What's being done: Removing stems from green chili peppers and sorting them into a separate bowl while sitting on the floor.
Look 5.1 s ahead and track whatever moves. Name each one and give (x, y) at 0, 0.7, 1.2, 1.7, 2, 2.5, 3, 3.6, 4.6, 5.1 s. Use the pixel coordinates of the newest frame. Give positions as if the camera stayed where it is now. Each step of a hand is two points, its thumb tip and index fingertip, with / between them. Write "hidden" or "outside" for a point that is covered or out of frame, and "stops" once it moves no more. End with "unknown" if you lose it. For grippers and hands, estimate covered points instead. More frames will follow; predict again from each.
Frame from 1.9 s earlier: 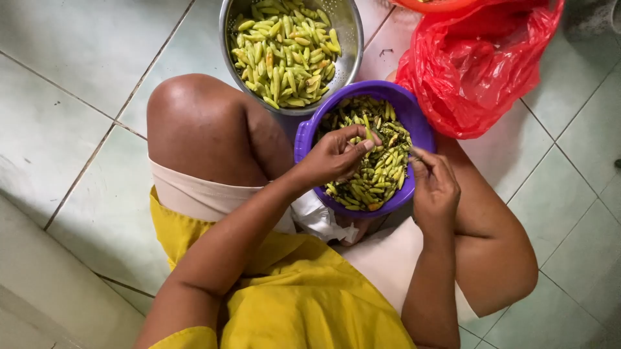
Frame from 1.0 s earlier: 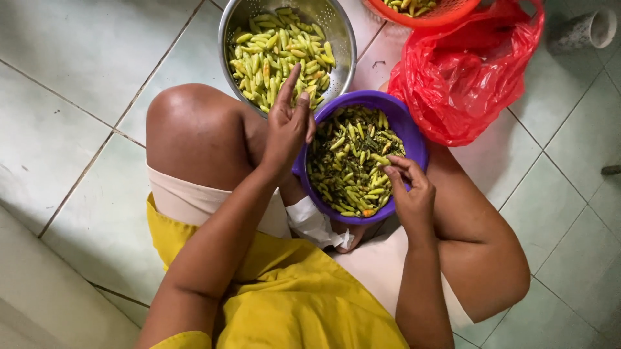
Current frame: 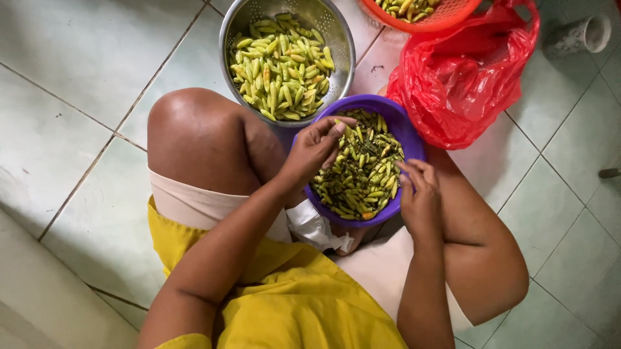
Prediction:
green chili pepper: hidden (390, 163) (377, 161) (353, 150) (326, 121) hidden hidden hidden hidden hidden
green chili pepper: hidden hidden hidden hidden hidden (383, 170) (381, 163) (369, 152) hidden hidden
left hand: (341, 127)/(353, 122) (364, 156)/(375, 152) (368, 159)/(377, 159) (352, 152)/(364, 150) (326, 121)/(339, 116) (359, 155)/(367, 123) (373, 166)/(385, 162) (365, 155)/(376, 154) (364, 163)/(376, 160) (370, 168)/(378, 164)
right hand: (403, 178)/(395, 164) (404, 170)/(407, 165) (383, 174)/(386, 169) (385, 176)/(389, 163) (369, 185)/(367, 176) (386, 174)/(388, 165) (382, 173)/(385, 173) (376, 183)/(382, 184) (374, 173)/(381, 165) (379, 171)/(382, 170)

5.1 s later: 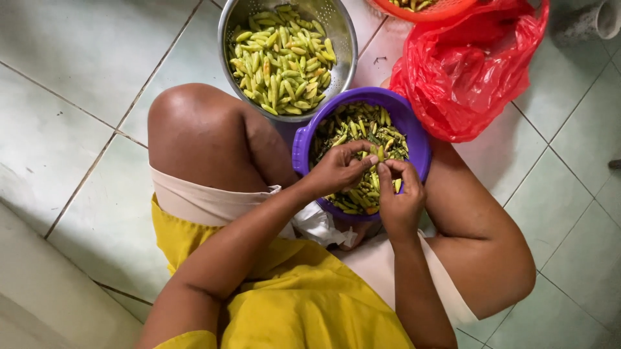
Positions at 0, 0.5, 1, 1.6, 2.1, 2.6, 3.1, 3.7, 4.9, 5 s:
green chili pepper: (380, 153) (359, 124) hidden hidden hidden hidden hidden hidden hidden hidden
green chili pepper: hidden hidden hidden hidden hidden hidden (393, 166) (372, 173) hidden hidden
left hand: (372, 160)/(380, 156) (355, 129)/(363, 130) (306, 91)/(292, 66) (382, 173)/(390, 159) (374, 155)/(379, 155) (359, 141)/(362, 145) (373, 164)/(373, 168) (376, 176)/(377, 187) (316, 96)/(311, 61) (338, 111)/(338, 79)
right hand: (382, 164)/(385, 163) (395, 181)/(382, 166) (369, 191)/(368, 181) (393, 163)/(399, 161) (389, 169)/(391, 161) (359, 201)/(360, 191) (406, 166)/(407, 158) (381, 175)/(385, 172) stops

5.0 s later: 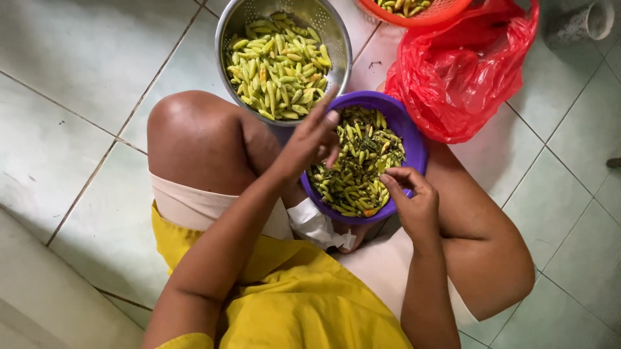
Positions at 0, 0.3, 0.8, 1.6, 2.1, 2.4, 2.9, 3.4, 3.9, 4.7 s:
green chili pepper: hidden hidden hidden hidden hidden (399, 163) (375, 162) (373, 157) (370, 158) (358, 135)
left hand: (333, 115)/(334, 84) (374, 160)/(385, 160) (369, 160)/(381, 169) (352, 139)/(368, 142) (346, 134)/(361, 135) (353, 139)/(364, 144) (367, 157)/(377, 160) (365, 154)/(377, 151) (362, 155)/(374, 152) (349, 134)/(363, 130)
right hand: (381, 179)/(385, 172) (373, 174)/(376, 168) (375, 178)/(378, 181) (350, 193)/(352, 187) (363, 191)/(362, 181) (398, 171)/(401, 154) (376, 174)/(378, 171) (372, 167)/(380, 163) (372, 167)/(372, 171) (376, 128)/(385, 113)

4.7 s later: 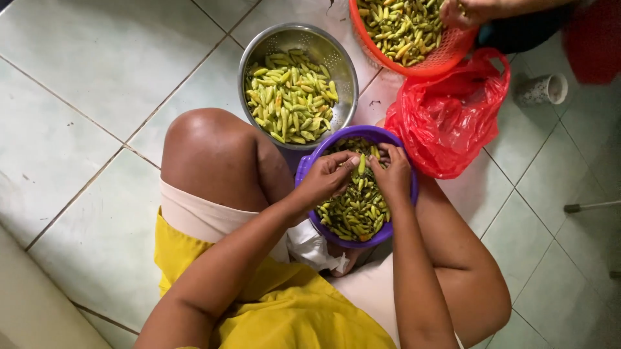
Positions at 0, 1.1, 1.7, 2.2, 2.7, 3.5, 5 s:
green chili pepper: (362, 164) (344, 149) (337, 146) (349, 148) (345, 146) (352, 174) hidden
left hand: (354, 162)/(366, 160) (337, 144)/(349, 149) (329, 144)/(344, 145) (339, 145)/(352, 146) (338, 143)/(349, 146) (353, 169)/(361, 175) (311, 136)/(323, 119)
right hand: (372, 160)/(381, 147) (390, 165)/(393, 148) unknown

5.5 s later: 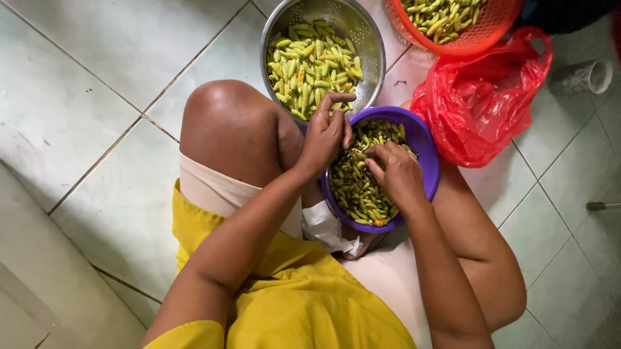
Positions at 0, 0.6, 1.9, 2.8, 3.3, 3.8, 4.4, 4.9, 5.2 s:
green chili pepper: hidden (406, 163) (376, 141) (385, 154) (386, 157) (377, 151) (382, 157) (389, 166) (387, 180)
left hand: (337, 112)/(352, 97) (370, 146)/(385, 139) (367, 144)/(378, 147) (375, 155)/(381, 143) (377, 156)/(383, 143) (373, 153)/(384, 139) (374, 161)/(386, 148) (375, 164)/(392, 151) (374, 179)/(389, 176)
right hand: (368, 165)/(367, 156) (420, 162)/(423, 160) (377, 159)/(383, 158) (393, 155)/(394, 158) (416, 164)/(415, 165) (383, 163)/(385, 157) (395, 152)/(396, 152) (416, 163)/(411, 162) (392, 149)/(390, 136)

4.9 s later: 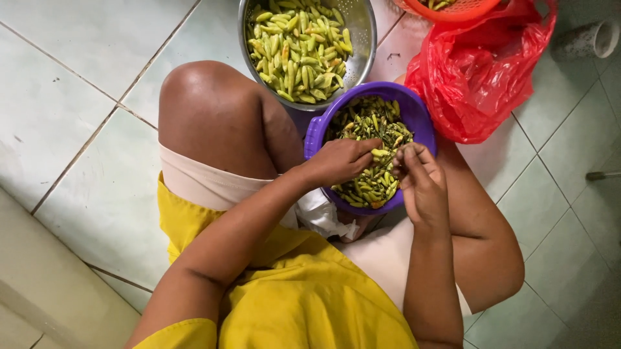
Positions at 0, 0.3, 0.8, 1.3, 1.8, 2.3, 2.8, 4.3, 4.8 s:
green chili pepper: (380, 152) (379, 167) (375, 180) (316, 62) hidden hidden hidden hidden hidden
green chili pepper: hidden hidden hidden (399, 161) (396, 145) (385, 125) (365, 98) hidden hidden
green chili pepper: hidden hidden hidden hidden hidden hidden hidden (393, 146) (374, 134)
left hand: (366, 152)/(383, 136) (365, 168)/(381, 163) (366, 178)/(366, 190) (326, 83)/(343, 70) (378, 128)/(393, 117) (384, 133)/(392, 139) (367, 106)/(379, 106) (386, 142)/(387, 142) (374, 130)/(376, 127)
right hand: (408, 149)/(403, 148) (384, 133)/(381, 120) (373, 154)/(377, 141) (400, 174)/(401, 161) (393, 154)/(397, 150) (386, 145)/(391, 147) (369, 160)/(359, 151) (406, 146)/(402, 145) (365, 155)/(369, 145)

